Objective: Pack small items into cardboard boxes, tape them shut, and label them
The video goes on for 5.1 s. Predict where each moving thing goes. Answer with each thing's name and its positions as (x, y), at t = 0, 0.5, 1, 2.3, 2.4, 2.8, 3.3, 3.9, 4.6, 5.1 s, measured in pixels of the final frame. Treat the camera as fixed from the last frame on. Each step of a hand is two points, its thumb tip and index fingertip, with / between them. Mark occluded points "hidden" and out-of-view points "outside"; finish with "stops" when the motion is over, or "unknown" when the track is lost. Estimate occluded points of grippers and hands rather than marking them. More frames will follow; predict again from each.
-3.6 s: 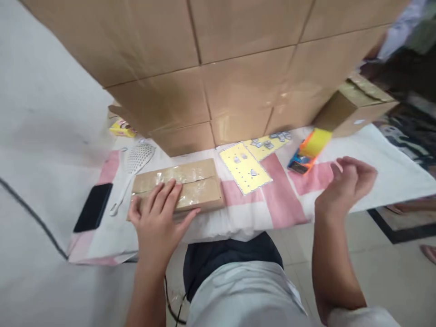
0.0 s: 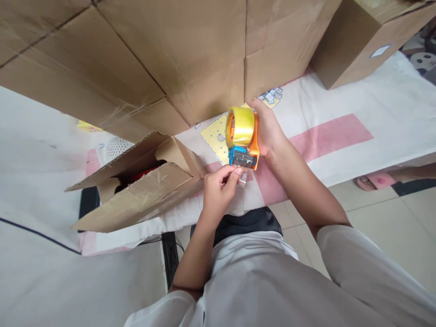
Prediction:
cardboard box with red item: (143, 184) (143, 184) (143, 184) (149, 182) (151, 179) (161, 178) (159, 180) (153, 182) (156, 180) (157, 179)
tape dispenser with yellow roll: (243, 138) (241, 131) (270, 117) (266, 111) stops
clear tape strip: hidden (242, 178) (235, 186) (192, 183) (179, 171) (106, 160) (106, 174) (128, 179) (149, 176) (150, 176)
left hand: (241, 169)/(245, 178) (243, 172)/(244, 180) (236, 175)/(238, 178) (169, 211)/(155, 192) (168, 206)/(159, 183) (156, 195)/(124, 175) (161, 200)/(143, 178) (164, 201)/(133, 179) (164, 200)/(153, 184) (163, 200)/(153, 185)
right hand: (250, 86)/(238, 115) (252, 85)/(237, 118) (272, 85)/(292, 97) (194, 169)/(216, 176) (171, 162)/(194, 166) (110, 149)/(118, 154) (101, 162)/(109, 166) (133, 176)/(140, 173) (154, 163)/(159, 170) (144, 177)/(135, 150)

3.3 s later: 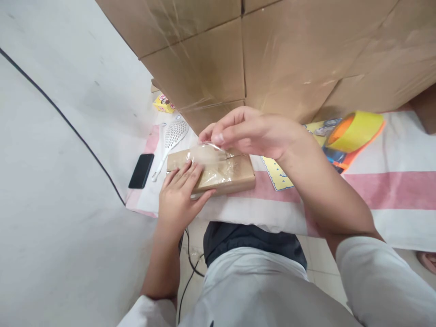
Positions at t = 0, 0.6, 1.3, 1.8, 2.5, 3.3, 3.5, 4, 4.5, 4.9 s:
cardboard box with red item: (213, 170) (211, 170) (209, 169) (210, 169) (206, 167) (201, 167) stops
clear tape strip: (208, 154) (205, 162) (210, 165) (211, 164) hidden hidden hidden hidden hidden hidden
small label sticker: hidden hidden hidden hidden hidden (266, 167) (247, 178) (240, 174) stops
left hand: (212, 189)/(206, 164) (214, 191)/(201, 163) (212, 190)/(212, 172) (211, 189)/(211, 173) (215, 190)/(226, 179) (205, 191)/(215, 184) (203, 192)/(212, 186) (202, 193)/(209, 184) (205, 199)/(209, 185) (206, 201)/(209, 185)
right hand: (210, 144)/(212, 149) (209, 161)/(215, 161) (219, 155)/(221, 162) (207, 164)/(208, 139) (291, 124)/(279, 127) (274, 164)/(268, 170) (253, 178)/(247, 185) (240, 176)/(244, 167) (239, 202)/(238, 172) (246, 199)/(237, 172)

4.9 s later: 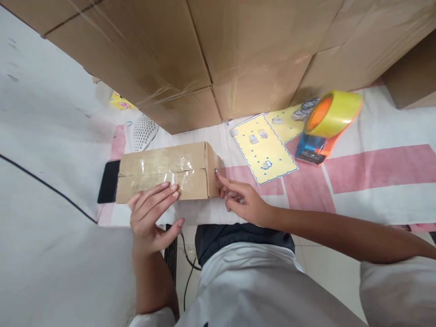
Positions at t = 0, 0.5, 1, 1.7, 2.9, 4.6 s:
cardboard box with red item: (169, 173) (170, 172) (171, 170) (170, 174) outside outside
left hand: (181, 211)/(180, 195) (179, 210)/(179, 194) (179, 208)/(180, 192) (178, 211)/(179, 198) (207, 197)/(212, 189) (60, 39)/(62, 42)
right hand: (227, 200)/(213, 172) (225, 200)/(214, 171) (224, 210)/(215, 176) (223, 199)/(213, 169) unknown

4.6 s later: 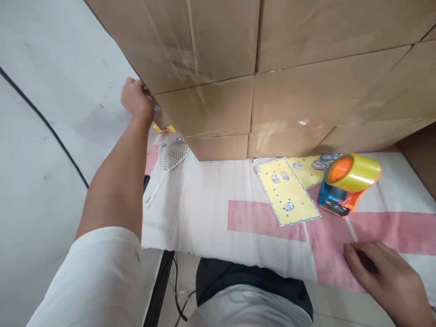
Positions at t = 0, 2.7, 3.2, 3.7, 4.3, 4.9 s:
cardboard box for yellow snack: (157, 111) (223, 222) (223, 221) (222, 218) (222, 215) (223, 210)
yellow snack box: (163, 128) (233, 216) (230, 212) (223, 205) stops
left hand: (146, 88)/(145, 88) (226, 199)/(222, 208) (222, 224)/(229, 197) (182, 269)/(178, 214) (192, 220)/(179, 197) (228, 234)/(228, 209)

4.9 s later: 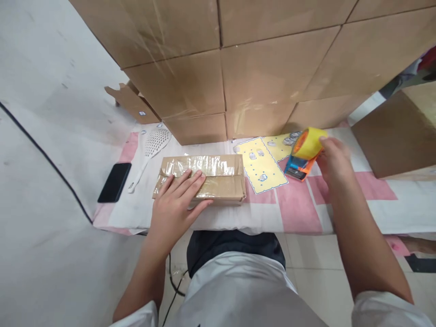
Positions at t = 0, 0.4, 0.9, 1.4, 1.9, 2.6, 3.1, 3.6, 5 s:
tape dispenser with yellow roll: (305, 153) (294, 156) (292, 159) (294, 157) (288, 159) (292, 160) (291, 160) (294, 162) (292, 165)
left hand: (208, 199)/(207, 177) (259, 228)/(269, 212) (288, 183)/(284, 184) (301, 184)/(288, 180) (293, 188)/(289, 182) (290, 189)/(278, 168) (290, 188)/(280, 176) (291, 192)/(283, 183) (285, 191)/(276, 194)
right hand: (321, 140)/(318, 138) (298, 142)/(289, 145) (308, 146)/(286, 151) (321, 140)/(292, 150) (327, 138)/(284, 144) (295, 146)/(286, 154) (295, 145)/(288, 153) (298, 145)/(293, 151) (296, 152)/(294, 160)

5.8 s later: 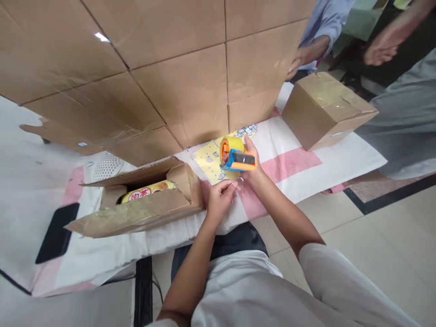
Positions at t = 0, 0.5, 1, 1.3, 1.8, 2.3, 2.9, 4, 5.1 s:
tape dispenser with yellow roll: (236, 154) (249, 143) stops
cardboard box for yellow snack: (142, 199) (142, 199) (142, 199) (142, 199) (148, 198) (161, 188) (162, 190) stops
clear tape strip: (239, 184) (233, 188) (240, 196) (237, 204) (266, 185) (154, 185) (149, 185) (152, 183) (159, 183)
left hand: (237, 181)/(239, 186) (234, 178)/(235, 179) (235, 195)/(238, 194) (234, 202)/(238, 200) (166, 232)/(157, 219) (164, 207)/(157, 191) (160, 206)/(147, 187) (163, 208)/(148, 189) (167, 208)/(165, 196)
right hand: (247, 129)/(231, 145) (244, 136)/(245, 132) (245, 178)/(245, 175) (238, 201)/(239, 207) (271, 175)/(272, 177) (157, 182)/(163, 180) (146, 182)/(154, 186) (157, 178)/(162, 185) (165, 176)/(167, 154)

